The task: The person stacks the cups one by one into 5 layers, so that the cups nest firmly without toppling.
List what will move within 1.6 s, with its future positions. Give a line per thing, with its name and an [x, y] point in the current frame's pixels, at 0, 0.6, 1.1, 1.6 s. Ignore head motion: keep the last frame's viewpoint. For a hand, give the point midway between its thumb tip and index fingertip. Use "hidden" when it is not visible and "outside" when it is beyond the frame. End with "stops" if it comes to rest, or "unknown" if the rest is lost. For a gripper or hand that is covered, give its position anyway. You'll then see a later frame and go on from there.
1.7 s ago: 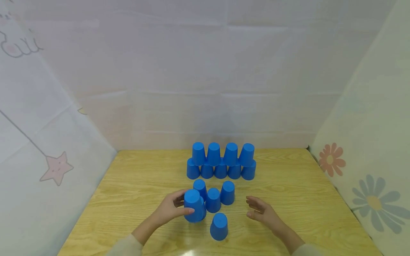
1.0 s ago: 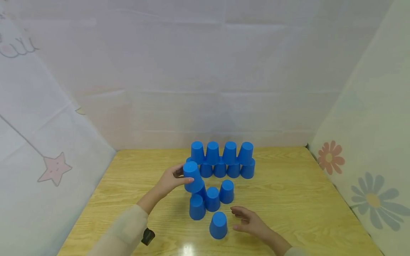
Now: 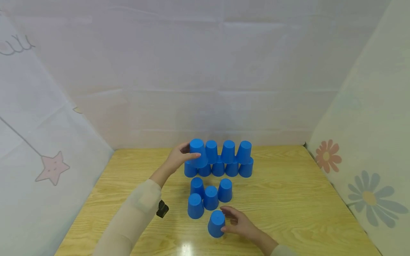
blue plastic cup: [198, 153] [205, 143] [211, 136] [216, 134]
left hand: [193, 148] [200, 137] [206, 130] [211, 128]

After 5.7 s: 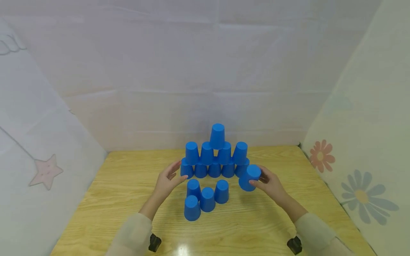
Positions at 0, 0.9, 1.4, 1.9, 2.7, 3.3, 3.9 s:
blue plastic cup: [250, 178] [246, 160] [244, 152] [244, 147] [242, 138] [237, 136] [236, 136]
left hand: [178, 168] [185, 196] [187, 200] [188, 202] [189, 205] stops
right hand: [246, 174] [243, 155] [241, 146] [240, 141] [237, 132] [232, 131] [232, 130]

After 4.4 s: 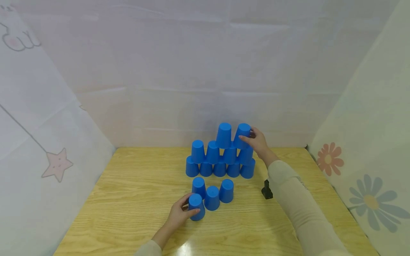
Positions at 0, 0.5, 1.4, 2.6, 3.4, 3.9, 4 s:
blue plastic cup: [196, 207] [195, 205] [189, 195] [186, 156] [193, 139] [200, 134] [201, 134]
left hand: [192, 200] [191, 198] [186, 188] [181, 149] [187, 132] [195, 127] [197, 127]
right hand: [239, 132] [243, 133] [252, 143] [249, 165] [233, 182] [225, 188] [224, 189]

